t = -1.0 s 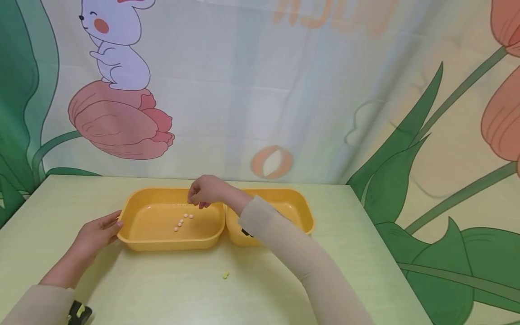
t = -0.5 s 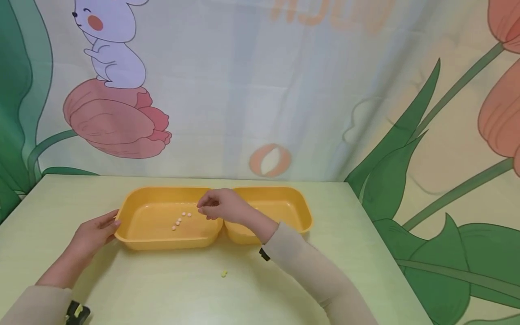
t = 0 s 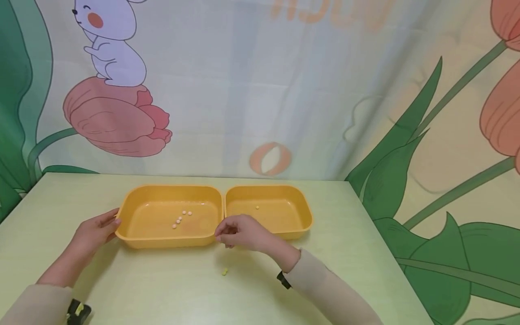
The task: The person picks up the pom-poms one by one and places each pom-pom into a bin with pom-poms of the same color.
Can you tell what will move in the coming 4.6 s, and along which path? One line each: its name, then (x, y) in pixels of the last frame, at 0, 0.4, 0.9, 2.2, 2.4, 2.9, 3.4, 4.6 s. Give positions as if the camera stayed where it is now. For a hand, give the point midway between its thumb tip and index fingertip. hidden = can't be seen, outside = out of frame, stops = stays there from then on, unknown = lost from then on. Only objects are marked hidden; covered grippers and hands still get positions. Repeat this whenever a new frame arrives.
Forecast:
small yellow pom-pom: (224, 273) (224, 273) (224, 273) (224, 276) (224, 273) (229, 264) (240, 249) (262, 202)
right hand: (221, 234) (228, 253) (230, 263) (229, 268) (229, 266) (234, 258) (241, 245) (263, 200)

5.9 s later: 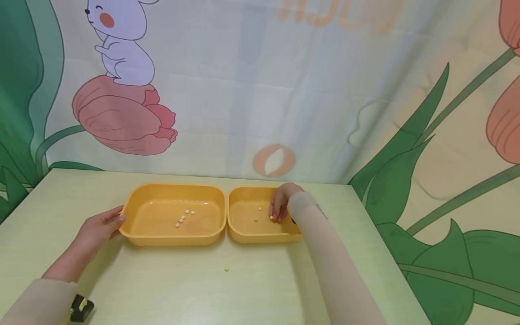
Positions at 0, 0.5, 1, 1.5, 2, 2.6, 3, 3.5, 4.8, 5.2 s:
small yellow pom-pom: (227, 269) (227, 269) (227, 269) (227, 269) (227, 269) (227, 269) (227, 268) (227, 270) (248, 205) (247, 200)
right hand: (271, 214) (273, 208) (263, 191) (250, 223) (237, 254) (232, 260) (231, 262) (232, 263) (252, 203) (250, 198)

